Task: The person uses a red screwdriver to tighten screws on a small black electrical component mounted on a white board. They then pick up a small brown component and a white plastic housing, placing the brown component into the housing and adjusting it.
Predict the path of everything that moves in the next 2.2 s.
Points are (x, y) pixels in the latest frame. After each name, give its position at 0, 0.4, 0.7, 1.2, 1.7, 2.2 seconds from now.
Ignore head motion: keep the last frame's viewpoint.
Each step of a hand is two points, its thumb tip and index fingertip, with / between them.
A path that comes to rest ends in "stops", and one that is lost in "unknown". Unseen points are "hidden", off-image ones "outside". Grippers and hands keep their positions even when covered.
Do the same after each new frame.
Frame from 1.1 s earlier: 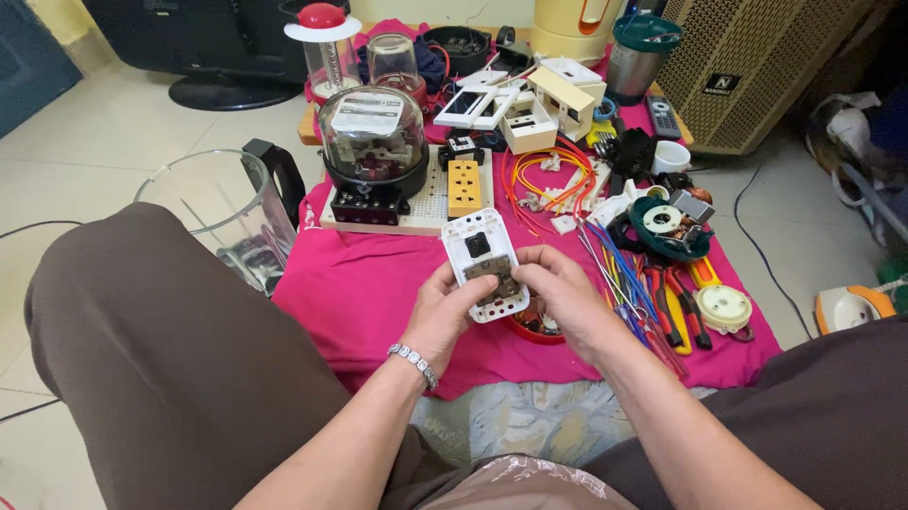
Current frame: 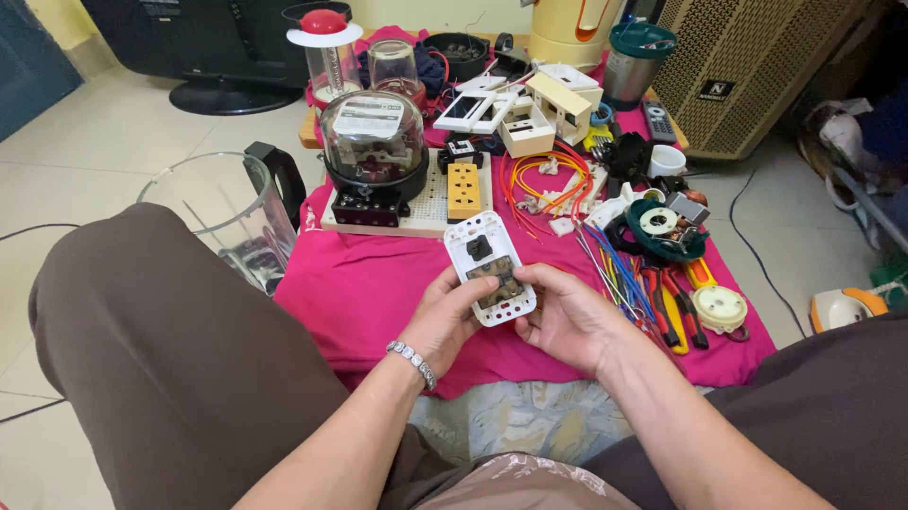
white plastic socket housing with brown insert: (490, 268) (487, 272) (485, 271) (484, 272) (471, 259) (486, 258)
left hand: (503, 279)/(493, 261) (500, 280)/(489, 267) (498, 275)/(489, 266) (495, 275)/(485, 264) (484, 264)/(468, 257) (488, 261)/(471, 256)
right hand: (511, 268)/(509, 274) (510, 269)/(510, 272) (508, 266)/(508, 273) (508, 266)/(509, 274) (480, 281)/(486, 266) (506, 261)/(506, 247)

